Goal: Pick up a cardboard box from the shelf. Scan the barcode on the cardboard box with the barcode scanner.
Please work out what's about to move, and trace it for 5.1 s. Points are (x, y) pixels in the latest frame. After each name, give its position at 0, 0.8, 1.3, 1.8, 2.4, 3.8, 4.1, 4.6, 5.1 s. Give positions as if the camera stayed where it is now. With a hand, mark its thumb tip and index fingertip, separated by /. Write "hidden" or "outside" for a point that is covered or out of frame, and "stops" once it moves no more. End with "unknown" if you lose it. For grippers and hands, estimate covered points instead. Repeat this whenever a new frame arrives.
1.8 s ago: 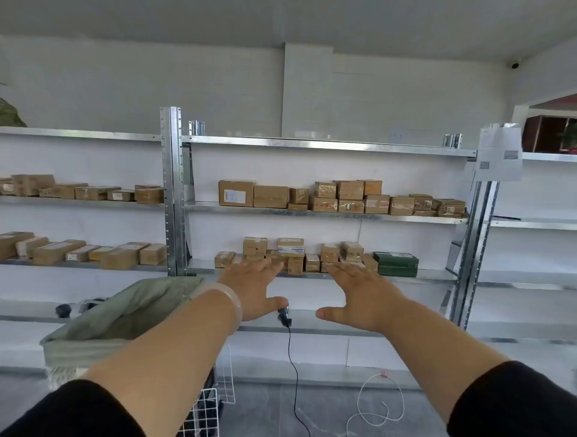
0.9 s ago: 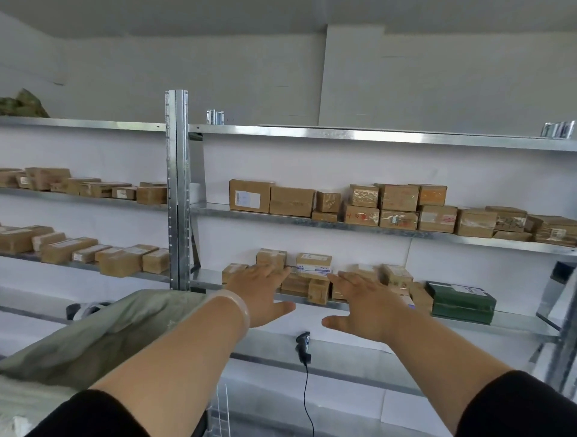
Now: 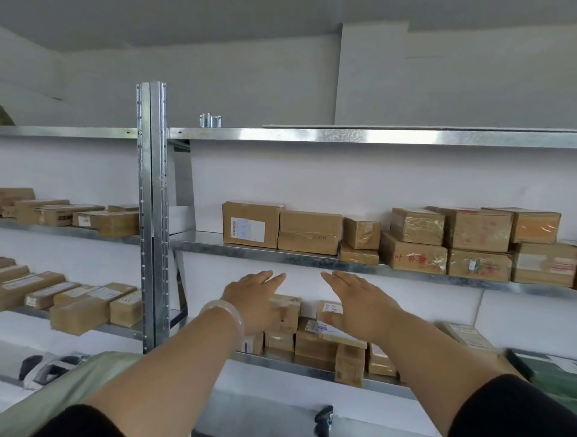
cardboard box with white label and blue note: (252, 224) (252, 224) (252, 222) (252, 223) (246, 205) (263, 224) (275, 263) (294, 324) (296, 379)
left hand: (289, 307)/(285, 269) (248, 235)/(241, 215) (242, 229)/(225, 199) (239, 226)/(225, 199) (231, 205)/(217, 174) (254, 228)/(225, 193) (265, 261)/(239, 226) (292, 327)/(266, 292) (294, 385)/(273, 348)
right hand: (317, 309)/(320, 266) (268, 234)/(275, 210) (267, 218)/(273, 199) (269, 218)/(273, 200) (262, 208)/(279, 186) (275, 245)/(292, 223) (280, 279)/(300, 252) (301, 336)/(322, 310) (300, 392)/(323, 355)

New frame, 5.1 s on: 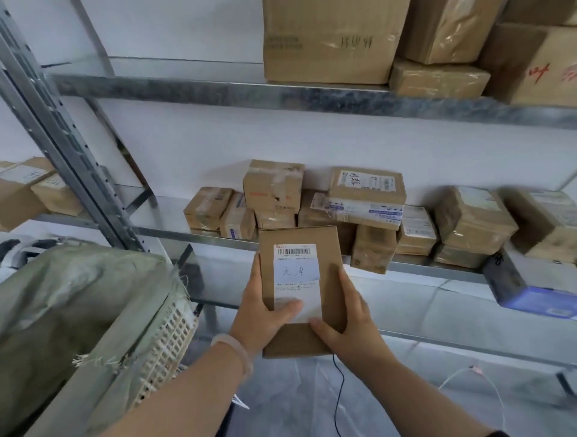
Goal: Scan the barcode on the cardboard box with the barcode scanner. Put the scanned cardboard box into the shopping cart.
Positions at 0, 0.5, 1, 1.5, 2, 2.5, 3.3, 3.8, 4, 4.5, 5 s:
cardboard box with white label and blue note: (302, 290) (289, 335) (291, 309) (289, 306) (279, 306) (260, 314) (223, 264) (191, 256) (186, 258) (166, 269) (75, 298)
black corded barcode scanner: (328, 286) (328, 286) (328, 286) (327, 281) (324, 296) (307, 301) (265, 250) (231, 269) (222, 280) (195, 295) (84, 310)
left hand: (300, 303)/(265, 252) (283, 330)/(259, 295) (286, 304)/(268, 280) (281, 305)/(263, 282) (273, 308)/(251, 285) (255, 319)/(225, 288) (221, 274)/(162, 240) (192, 268)/(117, 240) (190, 274)/(111, 242) (168, 282)/(77, 259) (52, 311)/outside
right hand: (310, 316)/(346, 267) (291, 346)/(316, 308) (322, 293)/(332, 280) (320, 289)/(334, 271) (321, 297)/(330, 279) (300, 310)/(308, 279) (245, 258)/(258, 212) (207, 273)/(220, 229) (194, 288)/(210, 241) (165, 301)/(181, 259) (59, 332)/(67, 270)

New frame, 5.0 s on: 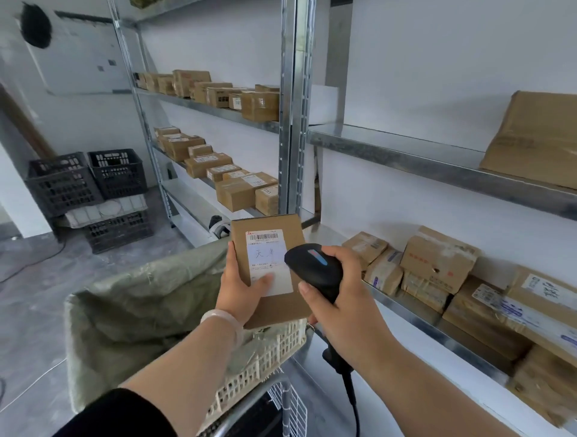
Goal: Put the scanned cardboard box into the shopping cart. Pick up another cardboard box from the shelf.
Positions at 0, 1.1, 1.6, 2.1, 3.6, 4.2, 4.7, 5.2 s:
cardboard box with white label and blue note: (269, 270) (173, 329) (191, 305) stops
black corded barcode scanner: (318, 279) (207, 268) (332, 238) (381, 250) (367, 235) (358, 226) (355, 225) (312, 241)
small flat taped cardboard box: (364, 248) (364, 248) (364, 248) (366, 248) (339, 249) (335, 246) (327, 244) (290, 250)
left hand: (268, 271)/(229, 239) (177, 288)/(156, 274) (314, 245)/(307, 232) (363, 246)/(365, 230) (335, 239)/(324, 236) (323, 234)/(318, 229) (316, 222)/(314, 216) (282, 225)/(278, 219)
right hand: (300, 285)/(318, 252) (196, 270)/(206, 253) (320, 239)/(334, 224) (371, 252)/(386, 239) (356, 236)/(371, 224) (348, 230)/(363, 212) (344, 231)/(359, 211) (306, 253)/(307, 230)

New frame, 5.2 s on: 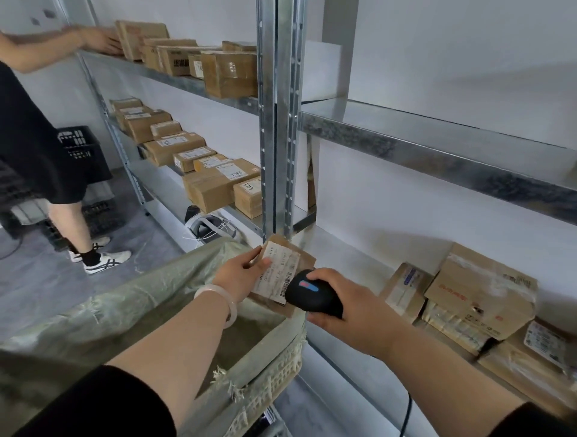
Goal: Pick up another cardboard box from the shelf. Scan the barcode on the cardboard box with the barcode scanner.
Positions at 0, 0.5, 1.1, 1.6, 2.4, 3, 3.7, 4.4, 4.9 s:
black corded barcode scanner: (314, 295) (265, 309) (260, 316) (390, 294) (553, 301) (527, 280) (459, 287) (439, 280) (433, 277)
small flat taped cardboard box: (280, 274) (226, 294) (194, 344) hidden hidden hidden hidden hidden hidden
taped cardboard box with red print: (482, 290) (482, 290) (482, 290) (482, 290) (472, 282) (439, 277) (394, 263) (370, 261) (366, 262)
left hand: (268, 255)/(262, 242) (220, 273)/(217, 260) (182, 305)/(168, 301) (345, 278)/(340, 261) (469, 267)/(439, 250) (421, 282)/(409, 243) (366, 243)/(370, 234) (331, 248)/(337, 231) (333, 242)/(338, 234)
right hand: (306, 317)/(305, 279) (260, 335)/(252, 293) (252, 336)/(255, 295) (376, 306)/(394, 278) (534, 298)/(576, 287) (514, 273)/(552, 266) (439, 287)/(472, 270) (420, 284)/(451, 262) (414, 283)/(448, 259)

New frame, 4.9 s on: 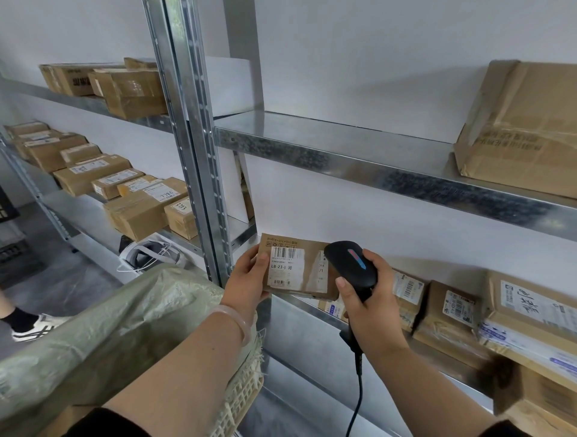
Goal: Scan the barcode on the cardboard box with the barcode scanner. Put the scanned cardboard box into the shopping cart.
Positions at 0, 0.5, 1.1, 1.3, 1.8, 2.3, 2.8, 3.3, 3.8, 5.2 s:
black corded barcode scanner: (352, 272) (358, 271) (359, 271) (358, 274) (363, 269) (360, 282) (362, 280) (360, 277) (332, 272) (327, 306)
taped cardboard box with red print: (298, 267) (300, 266) (295, 267) (289, 266) (301, 278) (300, 270) (303, 264) (299, 261) (280, 276) (141, 374)
left hand: (263, 253)/(267, 245) (262, 257)/(266, 244) (264, 259)/(267, 246) (259, 262)/(264, 249) (266, 261)/(269, 253) (299, 275)/(272, 228) (301, 261)/(286, 234) (315, 285)/(271, 229) (286, 304)/(256, 239) (236, 311)/(208, 292)
right hand: (338, 280)/(361, 253) (344, 279)/(365, 253) (345, 281)/(366, 253) (344, 285)/(364, 257) (349, 273)/(370, 248) (345, 287)/(366, 263) (345, 283)/(368, 261) (345, 280)/(367, 255) (324, 297)/(324, 251) (319, 322)/(325, 289)

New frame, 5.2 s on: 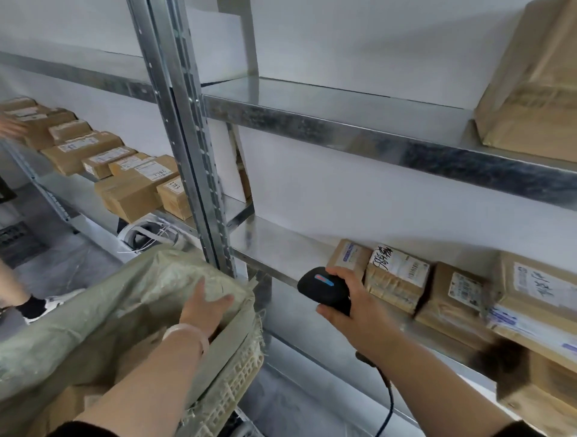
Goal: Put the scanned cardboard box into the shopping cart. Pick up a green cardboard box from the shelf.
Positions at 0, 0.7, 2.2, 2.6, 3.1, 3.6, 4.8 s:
black corded barcode scanner: (326, 291) (391, 289) (334, 278) (353, 268) (335, 276) (317, 281) (218, 299)
narrow cardboard box with blue-printed tape: (349, 258) (362, 251) (293, 272) (281, 280) (268, 275) (274, 284) (184, 297)
left hand: (232, 295)/(203, 275) (357, 282)/(344, 258) (295, 300)/(279, 260) (266, 284)/(267, 263) (260, 271)/(242, 231) (256, 254)/(246, 241) (206, 296)/(181, 249)
right hand: (318, 307)/(324, 273) (380, 302)/(395, 274) (318, 285)/(340, 258) (339, 268)/(365, 248) (319, 279)/(339, 251) (305, 287)/(324, 258) (199, 310)/(217, 271)

